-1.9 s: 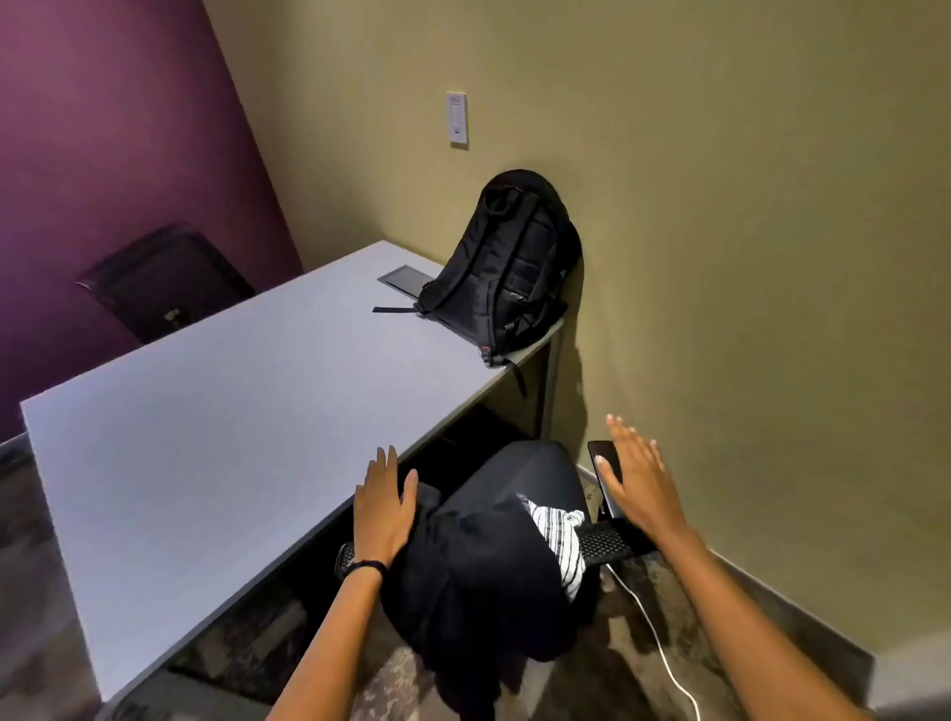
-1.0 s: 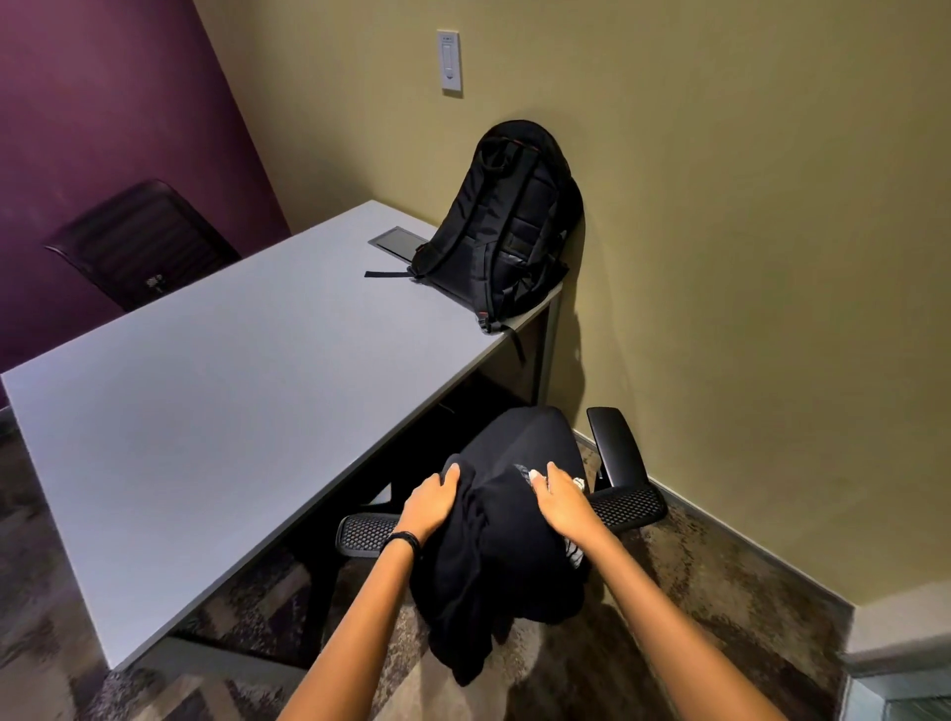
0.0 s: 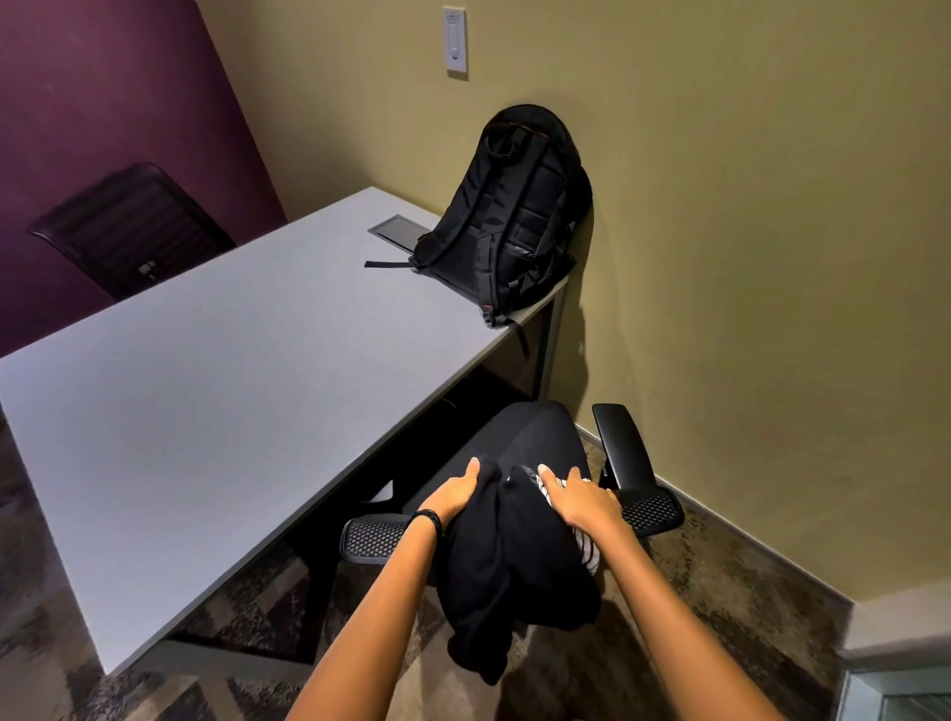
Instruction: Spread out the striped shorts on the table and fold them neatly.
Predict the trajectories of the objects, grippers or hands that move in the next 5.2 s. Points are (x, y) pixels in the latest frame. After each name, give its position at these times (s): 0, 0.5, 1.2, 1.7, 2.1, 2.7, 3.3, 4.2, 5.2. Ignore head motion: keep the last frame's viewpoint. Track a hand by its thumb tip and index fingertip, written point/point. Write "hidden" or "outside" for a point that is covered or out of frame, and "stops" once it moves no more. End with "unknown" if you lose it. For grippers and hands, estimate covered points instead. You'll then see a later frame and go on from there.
black-and-white striped cloth (shorts): (584, 544) (571, 489) (500, 420) (398, 397) (257, 362) outside outside outside (154, 297)
black garment: (510, 562) (506, 552) (484, 570) (425, 590) (303, 581) outside outside outside (114, 348)
left hand: (475, 458)/(471, 482) (506, 454)/(509, 480) (468, 450)/(455, 436) (365, 443)/(347, 423) (193, 432)/(206, 396) outside outside outside (155, 375)/(127, 343)
right hand: (542, 466)/(574, 471) (510, 454)/(516, 466) (475, 460)/(492, 437) (377, 452)/(389, 418) (217, 456)/(239, 399) outside outside outside (150, 368)/(152, 341)

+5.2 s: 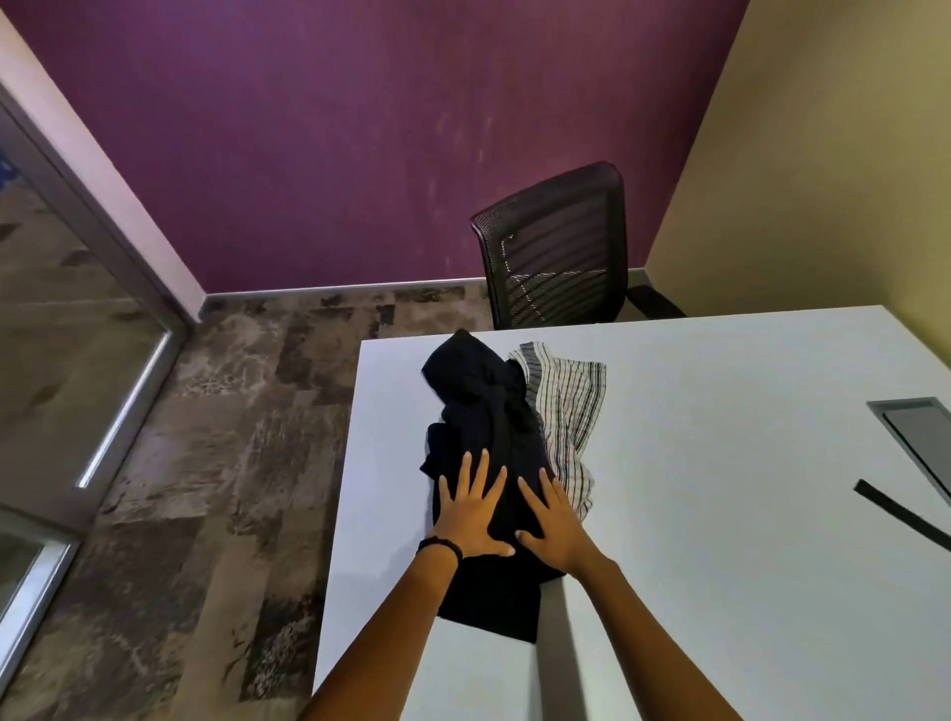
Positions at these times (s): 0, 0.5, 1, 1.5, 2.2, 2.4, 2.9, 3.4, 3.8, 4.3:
black-and-white striped cloth (shorts): (565, 416) (563, 412) (563, 420) (585, 440) (582, 497) (569, 540) (525, 573) (560, 594) (553, 620) (575, 652)
black garment: (487, 468) (490, 465) (483, 475) (483, 516) hidden hidden hidden hidden hidden hidden
left hand: (511, 546)/(501, 464) (457, 527)/(494, 478) (425, 555)/(472, 492) (521, 488)/(525, 454) (555, 445)/(546, 450) (565, 441)/(563, 440) (620, 424)/(609, 419) (595, 470)/(584, 455) (573, 504)/(563, 477) (442, 558)/(452, 534)
right hand: (511, 530)/(527, 474) (572, 485)/(570, 466) (576, 472)/(575, 472) (601, 388)/(603, 377) (612, 435)/(617, 436) (613, 443)/(616, 431) (620, 449)/(594, 433) (666, 498)/(634, 474) (705, 548)/(682, 512) (940, 620)/(902, 577)

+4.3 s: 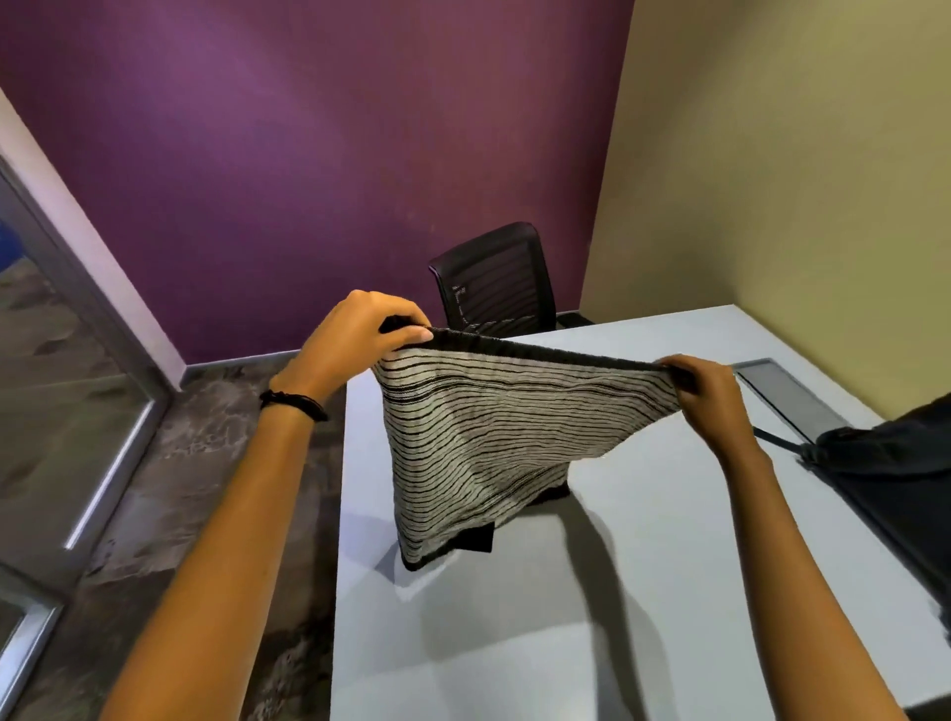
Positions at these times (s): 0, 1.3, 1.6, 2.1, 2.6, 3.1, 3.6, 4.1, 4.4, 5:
black-and-white striped cloth (shorts): (502, 428) (556, 502) (565, 607) (555, 668) (548, 706) (552, 683) (540, 644) (542, 625) stops
left hand: (428, 333)/(431, 331) (388, 505)/(404, 496) (411, 640)/(423, 625) outside outside (399, 677)/(394, 687) (393, 598)/(392, 604) (400, 563)/(396, 574) (405, 556)/(402, 565) (401, 556)/(403, 557)
right hand: (672, 386)/(654, 369) (771, 414)/(768, 417) (771, 535)/(766, 545) (747, 711)/outside outside (722, 648)/(735, 659) (682, 569)/(687, 572) (665, 542)/(670, 544) (659, 543)/(668, 551) (666, 554)/(662, 550)

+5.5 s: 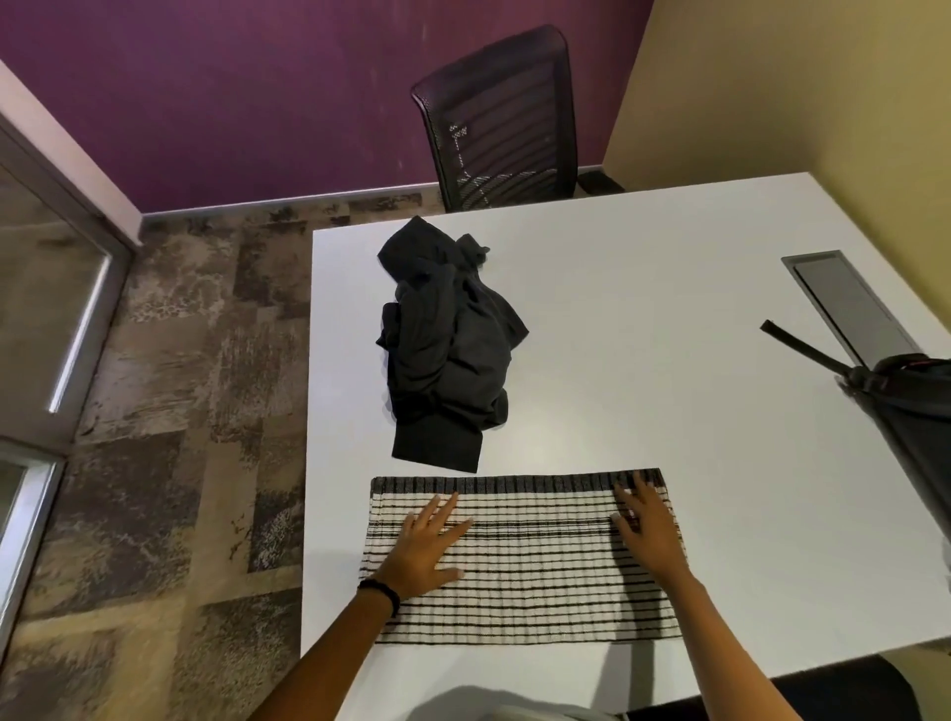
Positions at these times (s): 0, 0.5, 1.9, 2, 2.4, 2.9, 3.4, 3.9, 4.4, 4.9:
black-and-white striped cloth (shorts): (525, 559) (523, 560) (516, 560) (517, 561) (517, 564) (504, 569) (483, 569) (464, 566) (443, 563) (438, 562)
left hand: (470, 572)/(480, 512) (450, 641)/(433, 526) (489, 673)/(521, 624) (492, 682)/(527, 631) (497, 696)/(526, 639) (573, 560)/(576, 555) (507, 481)/(502, 466) (431, 497)/(450, 469) (377, 509)/(390, 479) (364, 515)/(379, 485)
right hand: (610, 515)/(616, 489) (613, 539)/(640, 495) (694, 645)/(696, 637) (695, 646)/(698, 640) (690, 642)/(684, 647) (657, 606)/(659, 590) (519, 606)/(514, 599) (445, 609)/(440, 599) (390, 619)/(387, 609) (378, 622)/(367, 611)

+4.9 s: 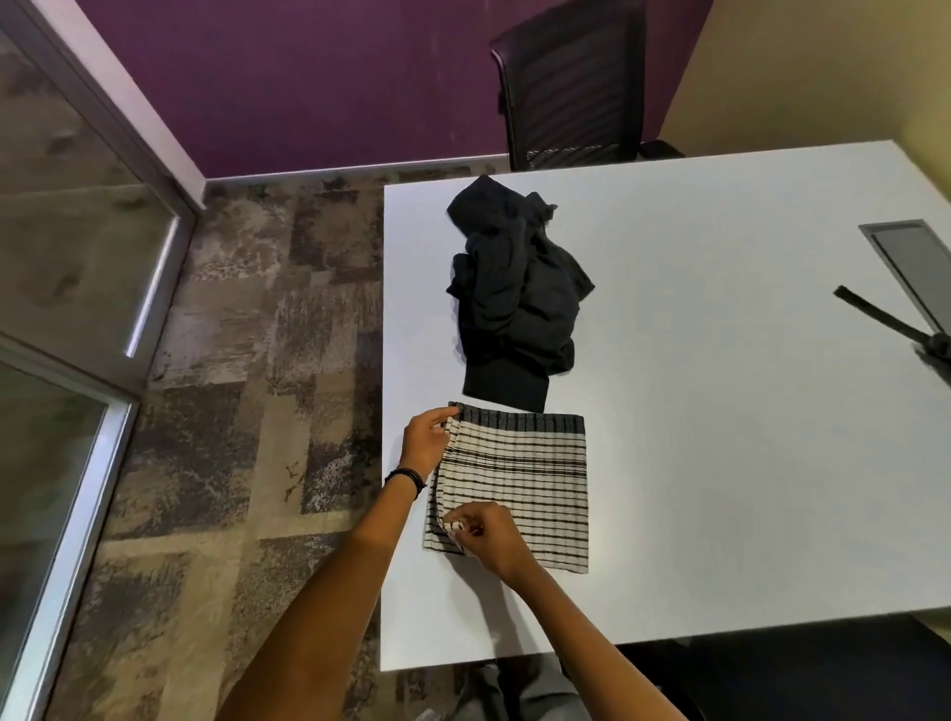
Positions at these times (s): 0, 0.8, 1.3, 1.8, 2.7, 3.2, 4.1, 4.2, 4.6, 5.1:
black-and-white striped cloth (shorts): (510, 486) (507, 486) (509, 485) (508, 484) (508, 459) (506, 456) stops
left hand: (441, 440)/(453, 416) (444, 501)/(457, 462) (403, 580)/(460, 502) (405, 587)/(458, 526) (444, 459)/(445, 446) (436, 445)/(439, 438) (433, 413)/(433, 422) (442, 419)/(433, 417) (477, 459)/(484, 422) (483, 463)/(486, 426)
right hand: (457, 532)/(446, 522) (540, 551)/(527, 535) (569, 572)/(540, 531) (564, 571)/(555, 529) (577, 493)/(582, 465) (579, 488)/(570, 493) (574, 449)/(572, 460) (573, 450)/(573, 462) (549, 450)/(542, 421) (525, 472)/(529, 432)

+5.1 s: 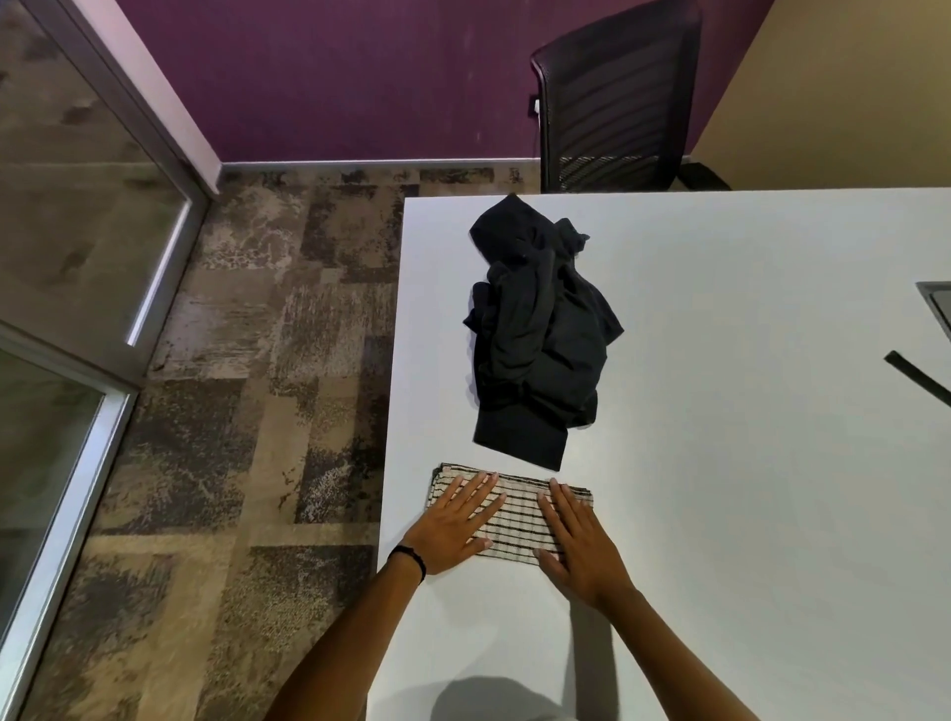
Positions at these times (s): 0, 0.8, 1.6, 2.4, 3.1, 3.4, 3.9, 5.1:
black-and-white striped cloth (shorts): (511, 516) (513, 514) (512, 530) (509, 504) (513, 474) (518, 455) (534, 439) (553, 424)
left hand: (491, 526)/(497, 483) (494, 527)/(500, 482) (478, 480)/(476, 466) (506, 488)/(507, 464) (514, 472)/(517, 441) (514, 450)/(515, 419) (503, 438)/(508, 403) (486, 373)/(509, 359)
right hand: (536, 542)/(544, 493) (549, 524)/(550, 483) (575, 511)/(572, 503) (559, 452)/(545, 430) (579, 464)/(573, 457) (551, 461)/(543, 446) (567, 433)/(562, 414) (597, 396)/(591, 400)

